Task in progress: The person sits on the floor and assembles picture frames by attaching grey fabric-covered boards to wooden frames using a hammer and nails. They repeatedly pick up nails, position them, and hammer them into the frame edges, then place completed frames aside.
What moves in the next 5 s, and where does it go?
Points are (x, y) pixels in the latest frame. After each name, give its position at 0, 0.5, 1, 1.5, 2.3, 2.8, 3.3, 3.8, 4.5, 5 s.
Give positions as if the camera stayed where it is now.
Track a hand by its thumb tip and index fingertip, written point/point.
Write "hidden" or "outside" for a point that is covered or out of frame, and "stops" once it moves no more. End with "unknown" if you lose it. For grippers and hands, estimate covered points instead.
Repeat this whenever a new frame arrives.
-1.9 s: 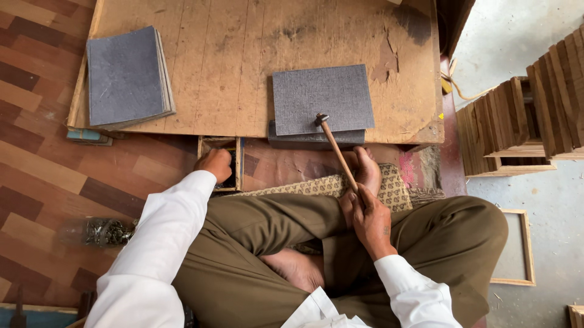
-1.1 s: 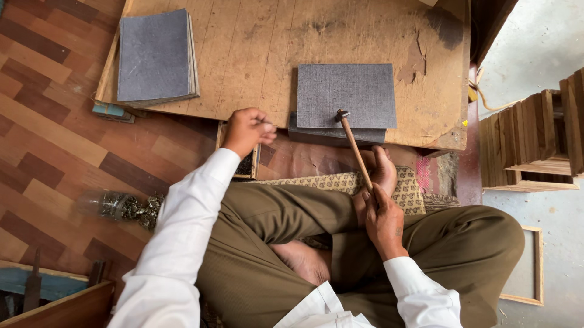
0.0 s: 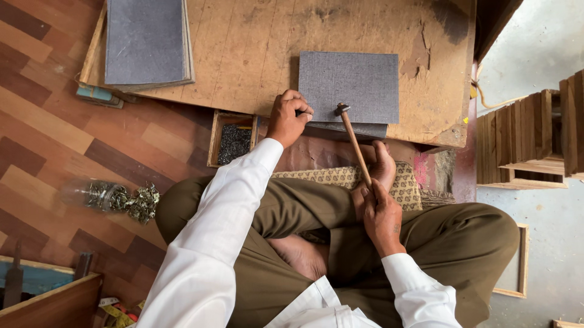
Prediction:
wooden-handled hammer: (357, 148) (341, 148) (345, 149) (338, 145) (338, 150) (383, 132) (402, 150) (413, 148) (412, 156) (412, 156)
wooden frame with grey backing: (349, 87) (349, 87) (349, 87) (349, 87) (349, 87) (349, 87) (348, 85) (324, 72) (329, 76) (329, 76)
left hand: (310, 117)/(309, 115) (309, 115)/(310, 113) (304, 115)/(307, 111) (299, 115)/(304, 105) (299, 113)/(303, 104) (299, 112)/(301, 101) (301, 97)/(299, 95) (315, 101)/(316, 105) (137, 185)/(133, 179) (156, 213)/(155, 207)
right hand: (366, 189)/(372, 179) (355, 188)/(360, 175) (357, 187)/(361, 177) (353, 187)/(358, 174) (356, 185)/(361, 173) (383, 179)/(383, 170) (399, 179)/(386, 177) (403, 174)/(394, 177) (372, 181)/(376, 178) (365, 180)/(370, 172)

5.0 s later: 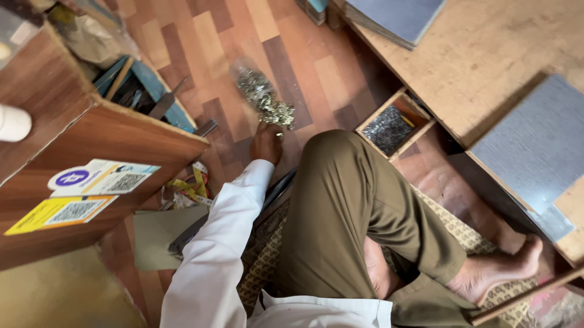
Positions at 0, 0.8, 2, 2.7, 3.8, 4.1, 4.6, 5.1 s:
wooden frame with grey backing: (534, 144) (534, 144) (525, 157) (528, 162) (533, 164) stops
small metal hanger: hidden hidden (516, 227) (518, 220) (515, 216) (521, 219) (512, 215) (516, 216)
left hand: (276, 137)/(280, 133) (467, 179)/(463, 176) (482, 198)/(482, 191) (488, 206)/(489, 206) (488, 205)/(489, 201) (488, 204)/(489, 203) stops
right hand: (498, 273)/(509, 270) outside (497, 223)/(491, 220) (502, 216)/(494, 215) (504, 216)/(497, 215) (505, 222)/(495, 218) (499, 214)/(494, 212) (500, 216)/(494, 213)

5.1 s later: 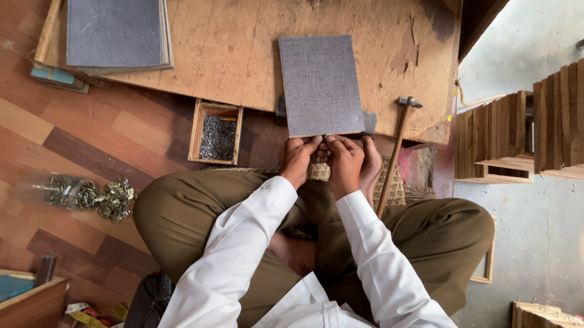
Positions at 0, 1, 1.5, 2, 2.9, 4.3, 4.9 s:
wooden-handled hammer: (396, 152) (396, 152) (394, 150) (377, 157) (383, 160) (375, 148) (363, 140)
wooden frame with grey backing: (320, 86) (322, 84) (329, 65) stops
small metal hanger: (326, 137) (327, 135) (337, 116) stops
left hand: (319, 136)/(322, 135) (317, 134)/(320, 132) (317, 130)/(313, 132) (223, 143)/(225, 141) (235, 123)/(238, 124) (333, 107)/(334, 106) (331, 105)/(331, 105)
right hand: (332, 138)/(327, 138) (335, 138)/(331, 138) (376, 175)/(383, 167) (363, 198)/(368, 188) (367, 200)/(372, 190) (372, 195)/(375, 187) (374, 189)/(383, 178)

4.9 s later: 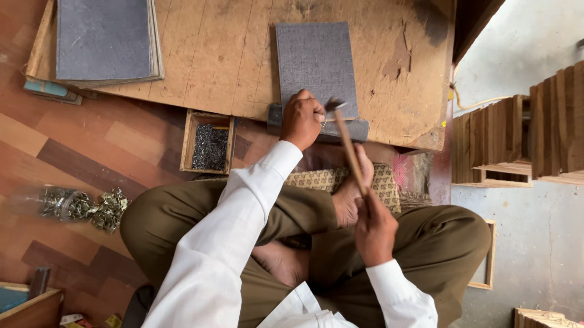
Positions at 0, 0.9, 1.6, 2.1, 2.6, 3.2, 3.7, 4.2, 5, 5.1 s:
wooden-handled hammer: (350, 151) (348, 152) (389, 166) (378, 229) (378, 229) (378, 229) (387, 175) (385, 177) stops
wooden frame with grey backing: (316, 71) (316, 71) (315, 74) (353, 101) (342, 97) (320, 81) stops
left hand: (320, 114)/(320, 115) (308, 113)/(308, 114) (318, 127)/(321, 125) (280, 65)/(281, 64) (222, 149)/(217, 144) (213, 157)/(216, 153) (211, 155)/(214, 150) (218, 152)/(216, 150) (272, 137)/(277, 135) (290, 139)/(294, 130)
right hand: (363, 200)/(372, 189) (360, 198)/(365, 190) (381, 195)/(370, 191) (401, 177)/(396, 157) (384, 147)/(377, 140) (343, 145)/(360, 122) (368, 197)/(382, 183) (366, 195)/(376, 181) (366, 199)/(375, 185) (367, 200)/(375, 185)

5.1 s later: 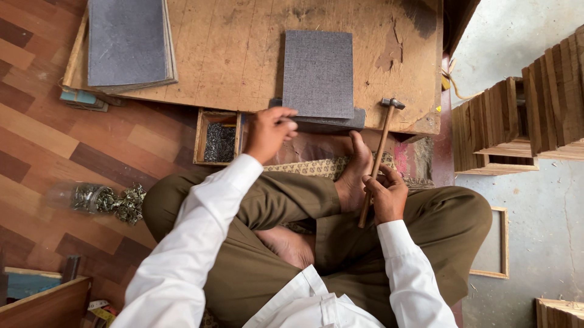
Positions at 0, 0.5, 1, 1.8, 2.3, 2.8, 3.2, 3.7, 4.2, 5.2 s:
wooden-handled hammer: (380, 153) (381, 148) (383, 140) (348, 146) (356, 131) (341, 143) (347, 138) (350, 142) (379, 153) (382, 163)
wooden frame with grey backing: (318, 74) (318, 74) (318, 74) (318, 74) (318, 74) (318, 74) (318, 74) (318, 74) (313, 74) (562, 242)
left hand: (291, 123)/(295, 115) (315, 107)/(317, 108) (319, 111)/(319, 109) (316, 112)/(318, 111) (311, 110)/(312, 93) (308, 109)/(310, 94) (310, 110)/(309, 93) (310, 111)/(310, 96) (288, 108)/(279, 101) (318, 163)/(322, 152)
right hand: (367, 177)/(374, 164) (369, 175)/(372, 168) (374, 177)/(367, 176) (359, 187)/(367, 178) (363, 183)/(370, 172) (361, 183)/(367, 172) (362, 184)/(366, 175) (362, 182)/(366, 178) (370, 179)/(372, 172) outside

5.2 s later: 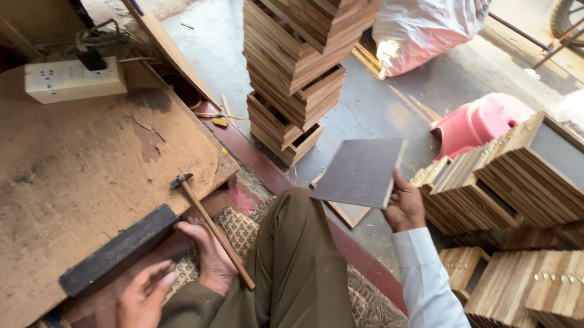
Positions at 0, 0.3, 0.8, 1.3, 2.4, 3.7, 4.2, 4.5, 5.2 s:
wooden frame with grey backing: (360, 172) (370, 175) (330, 205) (330, 205) (330, 205) (330, 205) hidden hidden hidden
bare wooden frame: hidden hidden outside outside (55, 212) (69, 240) (73, 234) stops
left hand: (171, 278)/(169, 264) (141, 294)/(137, 285) (169, 295)/(161, 286) (172, 296)/(166, 291) (11, 310)/outside (42, 282)/(38, 277) outside outside outside
right hand: (398, 168)/(387, 168) (365, 182)/(371, 179) (346, 116)/(359, 104) outside (141, 232)/(127, 225) (138, 199)/(136, 185) (160, 236)/(146, 216) (155, 275)/(144, 260) (155, 272)/(151, 263)

